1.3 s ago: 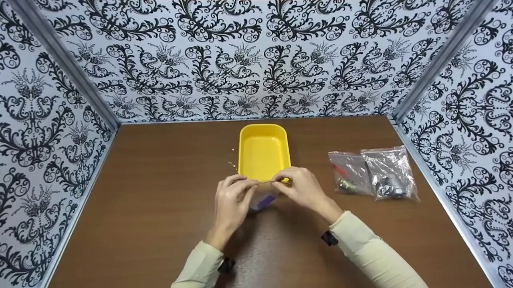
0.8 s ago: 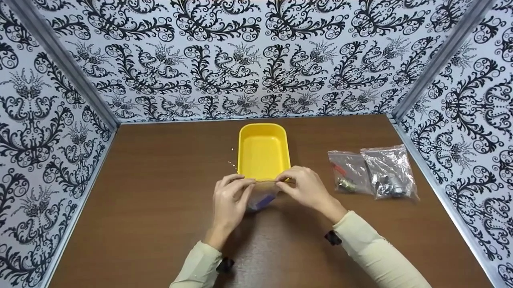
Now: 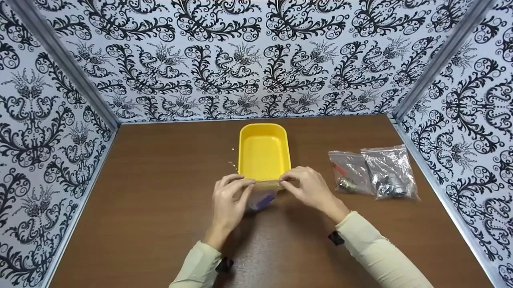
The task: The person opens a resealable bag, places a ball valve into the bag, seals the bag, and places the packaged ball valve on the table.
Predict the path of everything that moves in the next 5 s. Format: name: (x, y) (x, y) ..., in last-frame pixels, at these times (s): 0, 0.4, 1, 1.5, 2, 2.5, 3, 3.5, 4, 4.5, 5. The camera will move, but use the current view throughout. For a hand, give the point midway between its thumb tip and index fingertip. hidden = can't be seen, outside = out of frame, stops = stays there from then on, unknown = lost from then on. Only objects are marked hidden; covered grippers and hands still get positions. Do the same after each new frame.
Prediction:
left hand: (255, 185) (254, 185) (254, 185) (246, 177) (270, 183) (268, 183) (263, 184) (258, 183) (255, 182) (245, 178) (236, 176)
right hand: (282, 184) (283, 184) (286, 185) (281, 186) (271, 185) (270, 185) (266, 184) (265, 184) (266, 182) (268, 181) (271, 181)

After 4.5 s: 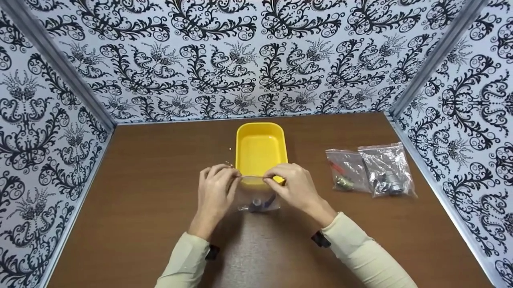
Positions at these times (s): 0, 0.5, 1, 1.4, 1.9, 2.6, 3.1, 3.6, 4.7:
clear resealable bag containing a blue-handled ball valve: (255, 194) (255, 193) (254, 193) (254, 193) (258, 195) (261, 189) (283, 200) (311, 209) (356, 219)
left hand: (242, 178) (233, 176) (228, 176) (232, 179) (244, 181) (232, 178) (231, 181) (223, 182) (215, 186)
right hand: (265, 181) (268, 180) (271, 182) (277, 183) (275, 191) (279, 189) (299, 195) (326, 204) (370, 217)

